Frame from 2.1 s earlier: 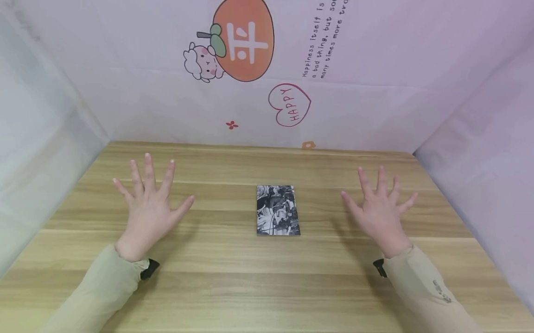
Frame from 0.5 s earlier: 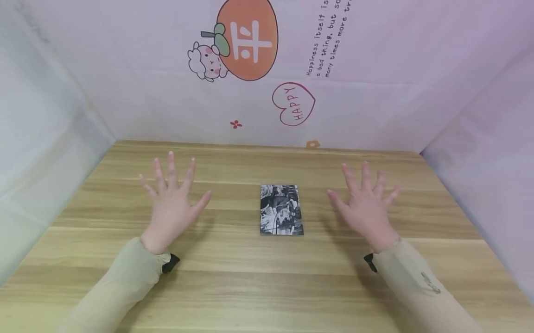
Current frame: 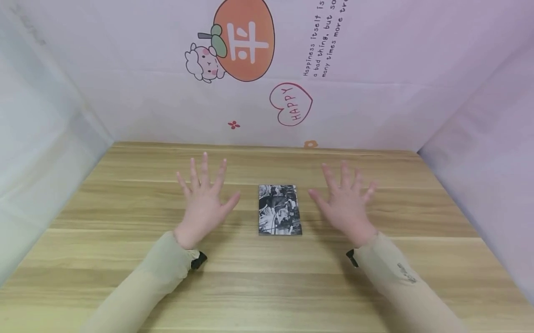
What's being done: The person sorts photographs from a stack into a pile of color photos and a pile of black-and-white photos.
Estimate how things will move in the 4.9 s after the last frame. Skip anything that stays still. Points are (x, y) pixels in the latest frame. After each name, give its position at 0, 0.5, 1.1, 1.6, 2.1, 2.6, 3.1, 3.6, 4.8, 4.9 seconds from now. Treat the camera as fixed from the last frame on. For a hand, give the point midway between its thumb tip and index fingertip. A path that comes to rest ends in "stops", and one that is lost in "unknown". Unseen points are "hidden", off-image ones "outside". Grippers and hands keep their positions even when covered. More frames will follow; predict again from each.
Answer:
light black-and-white photograph: (279, 210) (279, 210) (279, 210) (279, 210) (279, 210) (280, 209) (279, 208) (273, 201) (210, 195) (206, 196)
left hand: (238, 177) (256, 190) (260, 193) (259, 197) (260, 197) (261, 197) (262, 196) (259, 197) (199, 190) (195, 192)
right hand: (322, 176) (312, 181) (312, 191) (310, 192) (309, 193) (307, 195) (308, 194) (300, 194) (238, 188) (234, 190)

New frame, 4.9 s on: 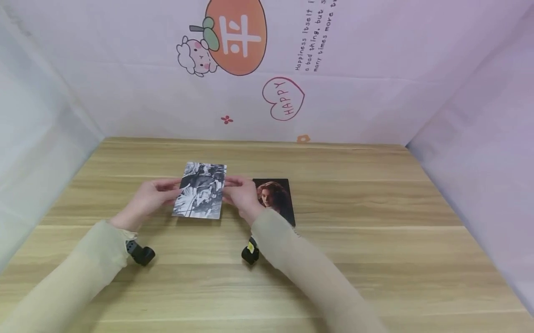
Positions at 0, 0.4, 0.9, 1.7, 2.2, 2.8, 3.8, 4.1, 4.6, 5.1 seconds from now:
light black-and-white photograph: (200, 191) (193, 198) stops
left hand: (188, 187) (181, 197) (181, 201) (181, 196) (205, 187) (234, 186) (259, 191) (258, 193) (259, 199) (260, 199)
right hand: (228, 184) (219, 190) (218, 194) (220, 182) (245, 174) (283, 174) (302, 186) (298, 189) (295, 193) (293, 194)

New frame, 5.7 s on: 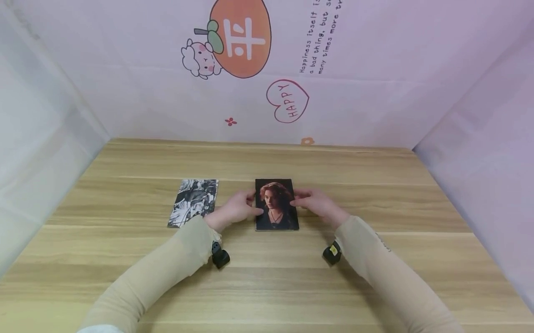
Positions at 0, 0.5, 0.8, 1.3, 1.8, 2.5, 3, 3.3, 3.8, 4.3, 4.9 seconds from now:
color portrait photograph of a red-haired woman: (276, 203) (279, 200) (281, 196) (303, 196) (327, 199) (336, 203) stops
left hand: (265, 200) (266, 195) (268, 191) (289, 191) (313, 193) (321, 198) (321, 200) (321, 202) (322, 204) (326, 195) (317, 183)
right hand: (297, 196) (303, 191) (306, 188) (326, 188) (347, 192) (356, 196) (354, 197) (355, 198) (354, 198) (358, 191) (348, 181)

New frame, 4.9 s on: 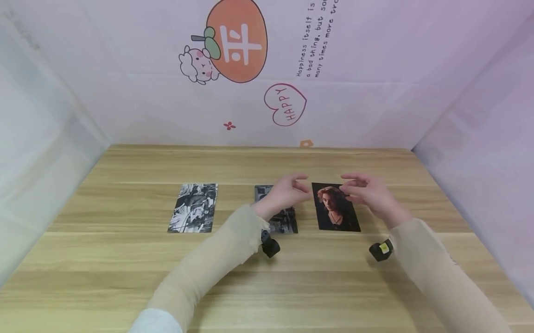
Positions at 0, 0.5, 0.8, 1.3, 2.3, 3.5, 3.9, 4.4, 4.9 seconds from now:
left hand: (316, 185) (291, 183) (280, 183) (264, 188) (259, 198) (265, 205) (265, 206) (264, 204) (262, 200)
right hand: (347, 182) (325, 182) (316, 184) (306, 187) (298, 196) (291, 203) (293, 199) stops

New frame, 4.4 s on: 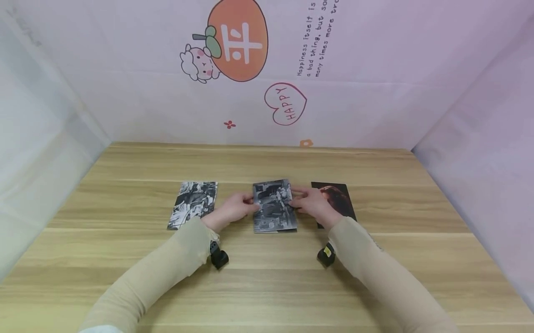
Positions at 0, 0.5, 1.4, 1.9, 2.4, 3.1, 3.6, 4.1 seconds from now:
dark gray black-and-white photograph: (275, 205) (275, 205) (276, 206) (275, 203) (267, 195) (233, 190) (205, 195) (197, 202)
left hand: (263, 203) (262, 199) (261, 199) (261, 198) (254, 189) (219, 183) (191, 187) (185, 195)
right hand: (295, 195) (296, 198) (298, 196) (298, 192) (292, 187) (260, 181) (233, 186) (224, 194)

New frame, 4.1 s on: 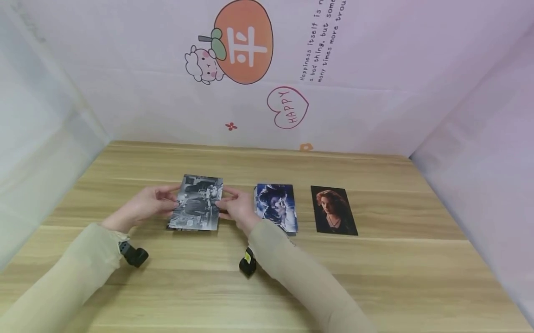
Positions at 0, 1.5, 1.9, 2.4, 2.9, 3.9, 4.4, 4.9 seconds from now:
left hand: (185, 195) (183, 199) (183, 201) (183, 196) (201, 188) (247, 188) (260, 194) (264, 196)
right hand: (224, 195) (218, 199) (218, 199) (221, 192) (234, 181) (281, 185) (297, 187) (307, 187)

